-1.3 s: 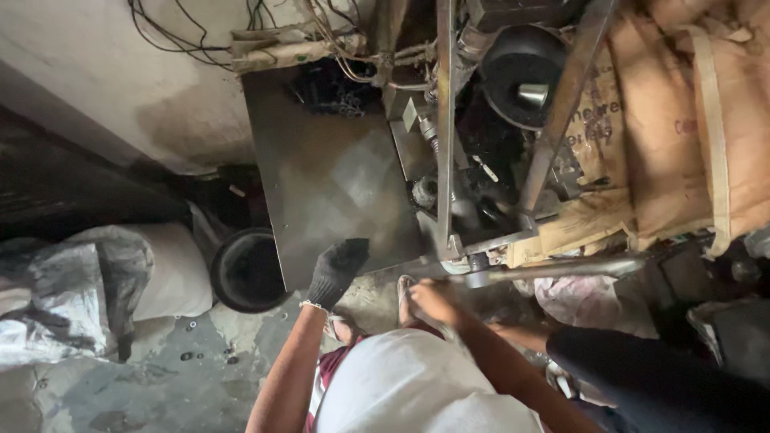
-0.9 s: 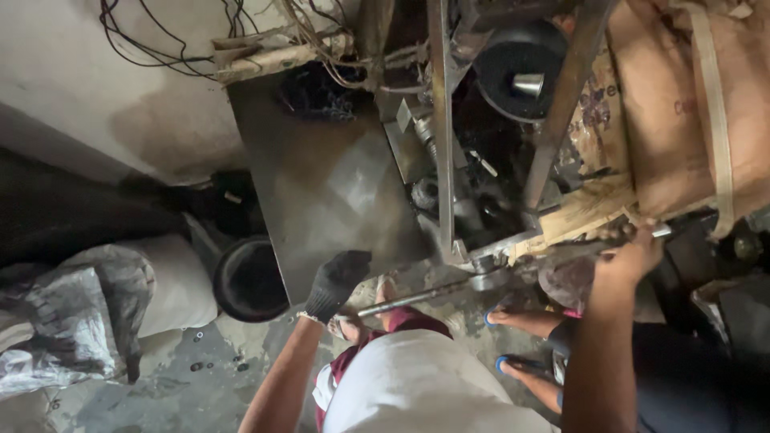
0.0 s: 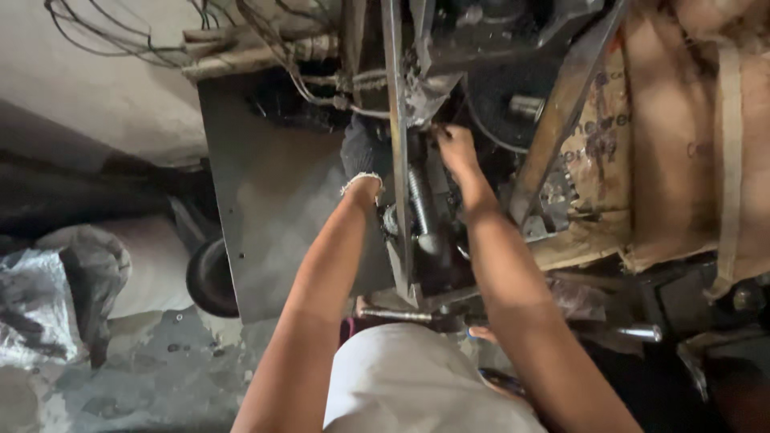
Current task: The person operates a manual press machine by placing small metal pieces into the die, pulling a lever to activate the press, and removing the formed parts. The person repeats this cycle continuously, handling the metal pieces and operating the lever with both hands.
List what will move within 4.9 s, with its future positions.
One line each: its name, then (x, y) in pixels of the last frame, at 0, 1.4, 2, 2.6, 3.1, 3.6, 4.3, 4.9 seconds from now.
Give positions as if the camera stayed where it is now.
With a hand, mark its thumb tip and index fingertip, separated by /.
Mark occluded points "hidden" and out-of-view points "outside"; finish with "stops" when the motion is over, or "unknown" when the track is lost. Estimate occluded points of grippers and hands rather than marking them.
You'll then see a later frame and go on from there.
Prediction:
two-part steel die block: (383, 124) (296, 227) (332, 257) (298, 265) (290, 262) (296, 262) (298, 265) (274, 275)
cluster of black molded rings: hidden hidden hidden (319, 258) (312, 254) (316, 191) hidden hidden
left hand: (394, 126)/(360, 106) (312, 253)/(299, 212) (343, 278)/(341, 220) (294, 295)/(254, 241) (294, 291)/(245, 244) (293, 292)/(248, 245) (291, 297)/(256, 246) (275, 300)/(264, 244)
right hand: (435, 127)/(435, 131) (436, 253)/(441, 249) (435, 253)/(440, 248) (352, 283)/(354, 273) (332, 255)/(341, 247) (327, 179)/(330, 186) (351, 266)/(332, 244) (293, 293)/(277, 244)

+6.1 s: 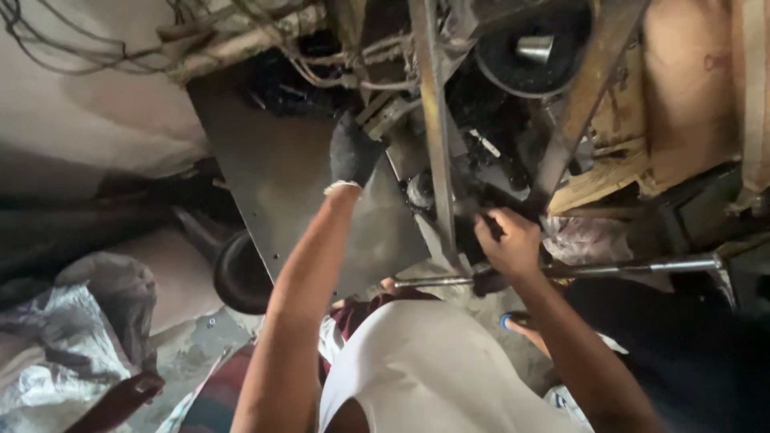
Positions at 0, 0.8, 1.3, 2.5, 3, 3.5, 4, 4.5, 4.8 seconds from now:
long steel screw handle bar: (493, 279) (493, 279) (504, 279) (473, 264) (486, 270) (491, 276) (480, 283) (501, 271) (512, 275)
two-part steel die block: (383, 115) (386, 102) (381, 97) (402, 91) stops
left hand: (389, 137)/(365, 106) (379, 116)/(364, 113) (375, 112)/(360, 108) (325, 268)/(323, 253) (402, 302)/(403, 276) (414, 310)/(402, 304) (383, 336)/(368, 326) (444, 204)/(417, 182) (464, 171)/(449, 166)
right hand: (477, 217)/(485, 211) (538, 232)/(547, 225) (590, 286)/(566, 270) (422, 298)/(418, 287) (634, 216)/(643, 216) (666, 203)/(666, 196) (631, 187)/(622, 186) (635, 188)/(620, 186) (655, 158)/(647, 149)

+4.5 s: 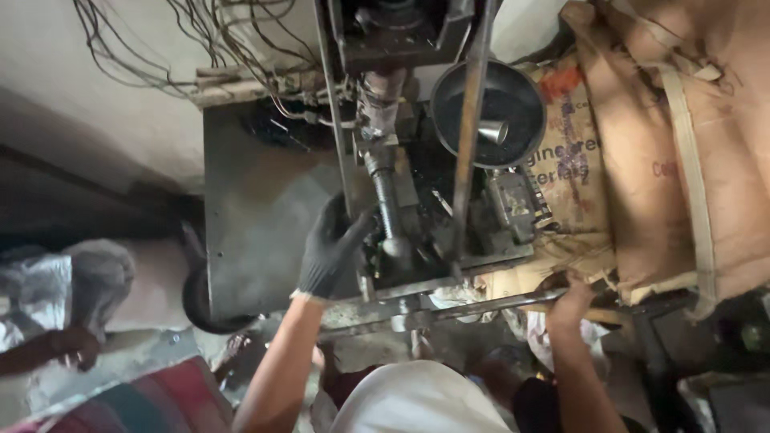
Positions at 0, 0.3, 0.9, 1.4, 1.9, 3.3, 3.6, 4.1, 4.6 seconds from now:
small metal valve lever: (533, 198) (533, 198) (518, 183) (518, 180) (518, 179) (523, 178) (524, 179) (523, 179) (533, 178)
left hand: (360, 230)/(345, 208) (370, 198)/(364, 195) (373, 197)/(367, 197) (363, 194)/(359, 196) (364, 196)/(359, 196) (364, 193)/(358, 194) (365, 193)/(359, 194) (364, 193)/(361, 192) (367, 202)/(366, 201)
right hand: (574, 277)/(561, 273) (583, 246)/(580, 239) (523, 180)/(522, 176) (522, 176)/(522, 173) (521, 176)/(523, 172) (526, 176)/(527, 177) (527, 177)/(527, 177) (525, 175)/(525, 175) (543, 178)/(534, 173)

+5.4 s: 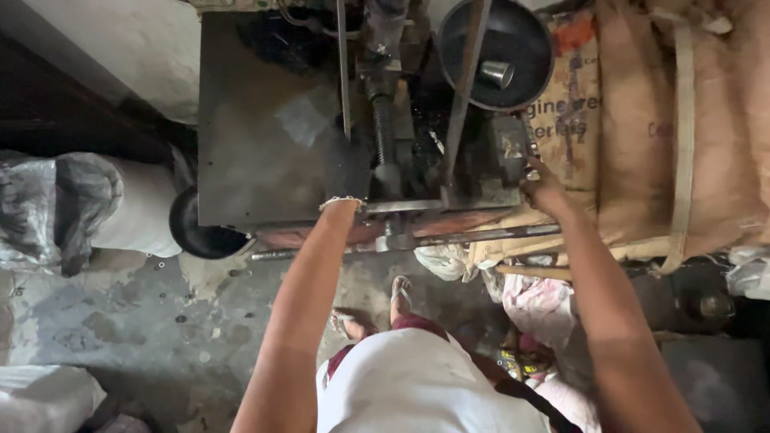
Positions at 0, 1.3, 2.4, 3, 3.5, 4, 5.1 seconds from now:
long steel screw handle bar: (397, 243) (400, 261) (397, 252) (388, 247) (402, 254) (410, 255) (380, 251)
two-part steel die block: (381, 70) (381, 70) (381, 70) (381, 70) (381, 70) (381, 70) (356, 83)
small metal valve lever: (531, 162) (533, 143) hidden hidden hidden hidden hidden
left hand: (358, 123)/(350, 113) (322, 259)/(329, 250) (308, 262)/(298, 264) (331, 260)/(334, 247) (264, 206)/(271, 198) (267, 216)/(274, 205) (349, 62)/(327, 50)
right hand: (521, 182)/(525, 162) (399, 79)/(403, 67) (596, 223)/(574, 235) (552, 241)/(512, 256) (293, 278)/(298, 265) (494, 225)/(491, 218) (400, 89)/(399, 91)

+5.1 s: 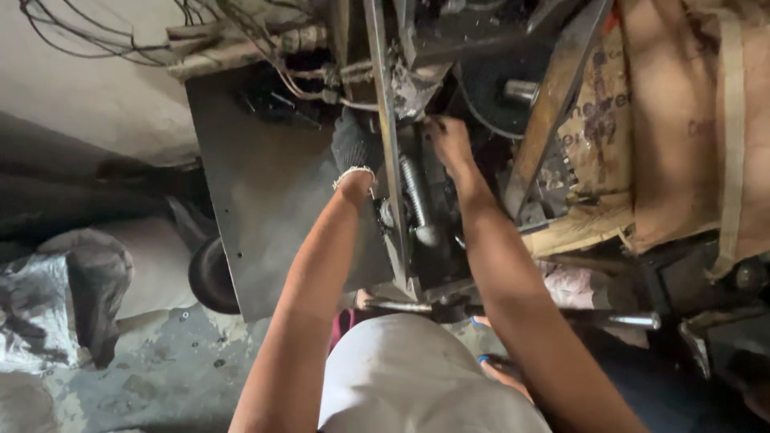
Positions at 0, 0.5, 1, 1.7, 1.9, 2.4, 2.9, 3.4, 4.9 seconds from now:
two-part steel die block: (375, 120) (351, 164) (313, 245) (342, 254) (347, 250) (330, 248) (312, 256) (312, 261) (297, 275)
cluster of black molded rings: hidden hidden hidden hidden hidden (337, 242) (337, 242) (326, 222) hidden
left hand: (379, 114)/(350, 102) (343, 173)/(327, 147) (321, 271)/(280, 238) (345, 282)/(319, 223) (350, 274)/(342, 219) (324, 287)/(296, 234) (294, 311)/(235, 259) (297, 308)/(245, 257) (281, 314)/(273, 257)
right hand: (429, 122)/(426, 122) (466, 185)/(463, 171) (437, 254)/(443, 249) (437, 254)/(442, 249) (437, 251)/(443, 248) (432, 267)/(434, 261) (340, 242)/(350, 235) (335, 213)/(340, 210) (308, 291)/(309, 247)

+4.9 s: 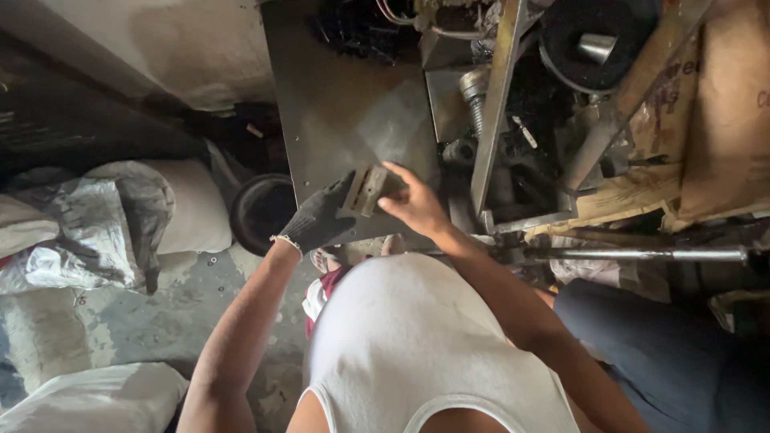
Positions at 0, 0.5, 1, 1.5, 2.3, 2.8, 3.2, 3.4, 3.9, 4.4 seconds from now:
long steel screw handle bar: (520, 255) (520, 255) (520, 255) (520, 255) (520, 255) (523, 256) (494, 245) (518, 244) (488, 248) (501, 242)
two-part steel die block: (367, 191) (391, 166) (457, 68) (460, 66) (458, 58) (461, 68) (470, 53) (475, 57) stops
left hand: (352, 222)/(351, 167) (394, 186)/(372, 157) (453, 99)/(433, 68) (448, 81)/(433, 53) (454, 78)/(437, 77) (441, 80)/(432, 74) (426, 87)/(423, 76) (399, 121)/(405, 102) (348, 206)/(355, 192) (437, 264)/(439, 230)
right hand: (381, 203)/(384, 164) (521, 188)/(526, 176) (525, 183)/(532, 182) (518, 179)/(523, 179) (553, 193)/(567, 185) (533, 268)/(537, 253) (450, 282)/(444, 264) (563, 252)/(558, 244) (433, 285)/(422, 278) (710, 207)/(725, 206)

